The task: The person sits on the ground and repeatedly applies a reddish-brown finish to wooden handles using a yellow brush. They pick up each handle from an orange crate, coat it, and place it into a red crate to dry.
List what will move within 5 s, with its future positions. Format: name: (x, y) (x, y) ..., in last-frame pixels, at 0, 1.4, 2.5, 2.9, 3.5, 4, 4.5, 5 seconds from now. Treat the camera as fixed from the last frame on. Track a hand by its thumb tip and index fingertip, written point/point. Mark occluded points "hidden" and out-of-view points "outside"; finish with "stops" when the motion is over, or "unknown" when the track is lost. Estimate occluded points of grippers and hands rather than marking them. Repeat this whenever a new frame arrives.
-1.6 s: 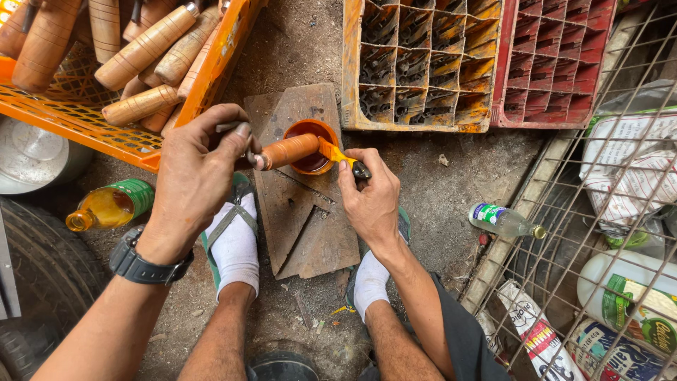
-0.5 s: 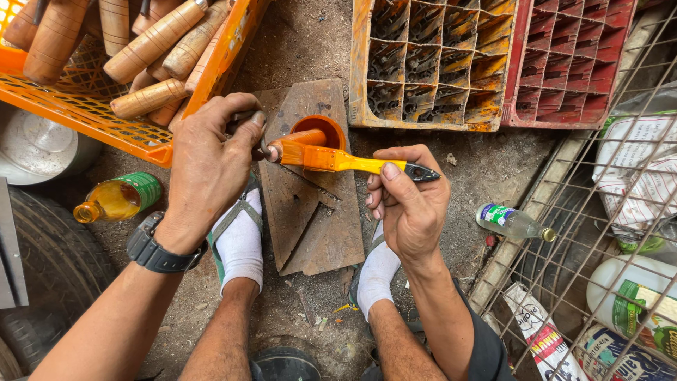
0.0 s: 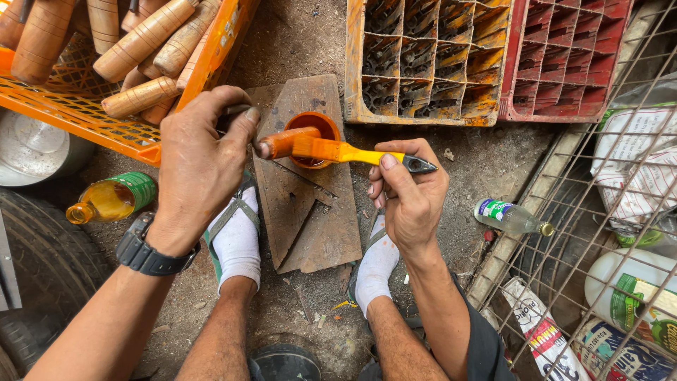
yellow paintbrush: (360, 156) (351, 155) (345, 146) (347, 150) (348, 148) (358, 145) (341, 148) (351, 149)
left hand: (252, 114)/(248, 102) (272, 137)/(272, 129) (260, 170)/(267, 152) (243, 182)/(267, 161) (245, 202)/(275, 178) (248, 205)/(274, 178) (236, 188)/(245, 167) (232, 186)/(242, 167)
right hand: (390, 159)/(384, 149) (374, 156)/(366, 147) (348, 149)/(352, 144) (356, 151)/(355, 149) (380, 150)/(372, 144) (389, 146)/(384, 142) (342, 148)/(346, 145) (372, 149)/(367, 145)

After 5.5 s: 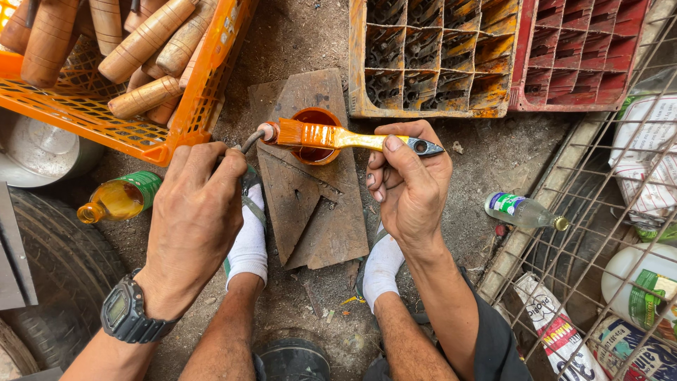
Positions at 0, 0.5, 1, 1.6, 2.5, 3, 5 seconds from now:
yellow paintbrush: (358, 140) (361, 143) (351, 146) (349, 152) (361, 148) (363, 147) (350, 155)
wooden handle with metal hook: (288, 132) (290, 140) (287, 130) (284, 140) (288, 138) (282, 127) outside
left hand: (230, 186)/(239, 166) (225, 172)/(231, 151) (220, 132)/(215, 125) (223, 133)/(218, 126) (224, 133)/(220, 126) (188, 124)/(186, 124) unknown
right hand: (394, 141)/(386, 134) (385, 140)/(381, 136) (361, 150)/(363, 146) (361, 153)/(359, 149) (382, 148)/(378, 144) (379, 149)/(375, 146) (367, 159)/(365, 154)

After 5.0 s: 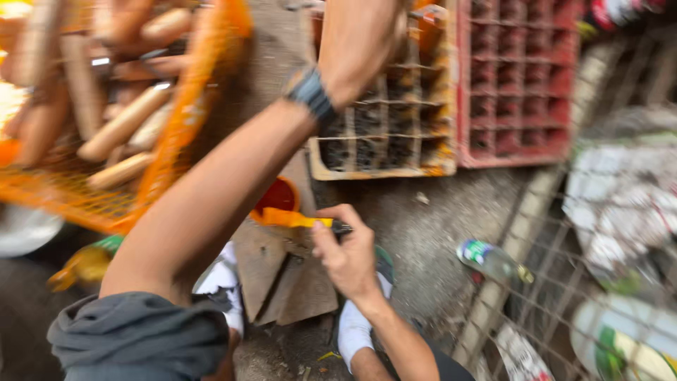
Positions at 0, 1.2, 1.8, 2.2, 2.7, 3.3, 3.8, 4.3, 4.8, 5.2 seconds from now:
wooden handle with metal hook: (125, 123) (176, 203) (238, 208) (243, 214) (242, 213) (237, 214) (239, 215) (243, 214) (237, 216) (232, 218)
right hand: (315, 223)/(315, 218) (302, 215)/(305, 211) (297, 216)/(302, 208) (296, 218)/(301, 211) (311, 227)/(310, 221) (326, 229)/(321, 221) (323, 221)/(323, 215) (301, 217)/(306, 208) (307, 219)/(306, 213) (321, 224)/(316, 216)

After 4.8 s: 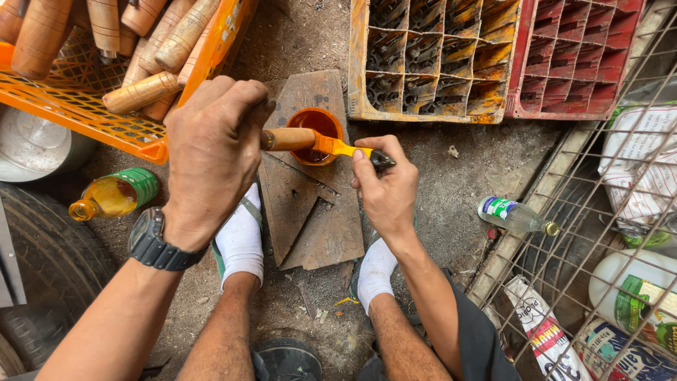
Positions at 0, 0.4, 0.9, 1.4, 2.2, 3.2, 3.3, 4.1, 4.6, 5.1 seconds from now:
wooden handle with metal hook: (289, 139) (283, 140) (289, 142) (297, 133) (307, 131) (301, 129) (302, 128) (285, 132) stops
left hand: (266, 104)/(264, 103) (272, 109)/(267, 106) (275, 111)/(270, 108) (271, 128)/(282, 119) (268, 147)/(298, 128) (266, 140)/(291, 126) (266, 139)/(289, 128) (241, 172)/(264, 151) (238, 192)/(268, 170) (239, 203)/(272, 180)
right hand: (357, 153)/(355, 148) (382, 155)/(376, 147) (386, 151)/(379, 144) (351, 147)/(356, 141) (348, 148)/(353, 141) (379, 145)/(371, 136) (377, 145)/(371, 136) (354, 147)/(359, 143) (363, 151)/(362, 146) (386, 145)/(377, 138)

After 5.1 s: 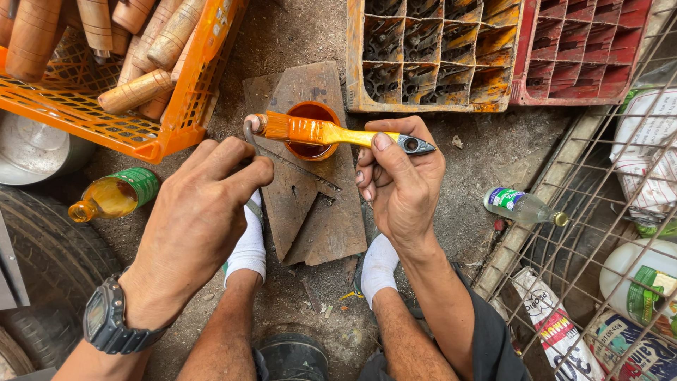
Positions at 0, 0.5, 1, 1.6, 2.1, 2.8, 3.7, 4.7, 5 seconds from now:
yellow paintbrush: (351, 137) (357, 139) (341, 141) (353, 141) (355, 138) (370, 135) (366, 132) (360, 138) (356, 141)
wooden handle with metal hook: (279, 126) (282, 130) (285, 134) (284, 135) (285, 135) (266, 117) (284, 122) outside outside
left hand: (233, 201)/(265, 177) (232, 199)/(251, 178) (221, 200)/(237, 168) (226, 201)/(243, 174) (225, 200)/(241, 169) (188, 192)/(197, 161) (230, 207)/(248, 174) outside outside
right hand: (383, 138)/(374, 131) (374, 136)/(371, 134) (344, 139)/(346, 137) (382, 140)/(377, 134) (385, 134)/(377, 132) (387, 134)/(382, 131) (381, 137)/(377, 131) (374, 141)/(369, 135) (371, 143)/(366, 140)

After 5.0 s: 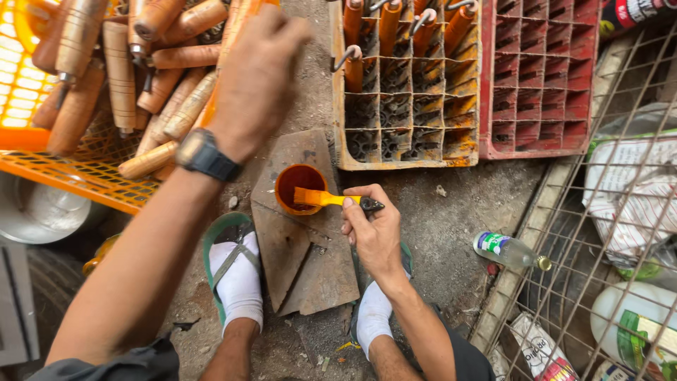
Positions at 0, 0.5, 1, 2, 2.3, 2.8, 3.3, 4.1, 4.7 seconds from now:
wooden handle with metal hook: (191, 106) (191, 106) (165, 119) (227, 184) (253, 188) (268, 189) stops
left hand: (286, 53)/(296, 46) (185, 109)/(178, 89) (141, 107)/(152, 120) (175, 152)/(191, 127) (200, 164)/(221, 149) (231, 180)/(232, 164) (225, 205)/(233, 186) (229, 209)/(239, 203) (238, 212)/(242, 200)
right hand: (348, 201)/(344, 197) (341, 202)/(339, 200) (345, 204)/(340, 201) (346, 205)/(344, 200) (342, 203)/(343, 198) (333, 203)/(338, 195) (327, 205)/(332, 196) (330, 203)/(331, 198) (355, 213)/(350, 203)

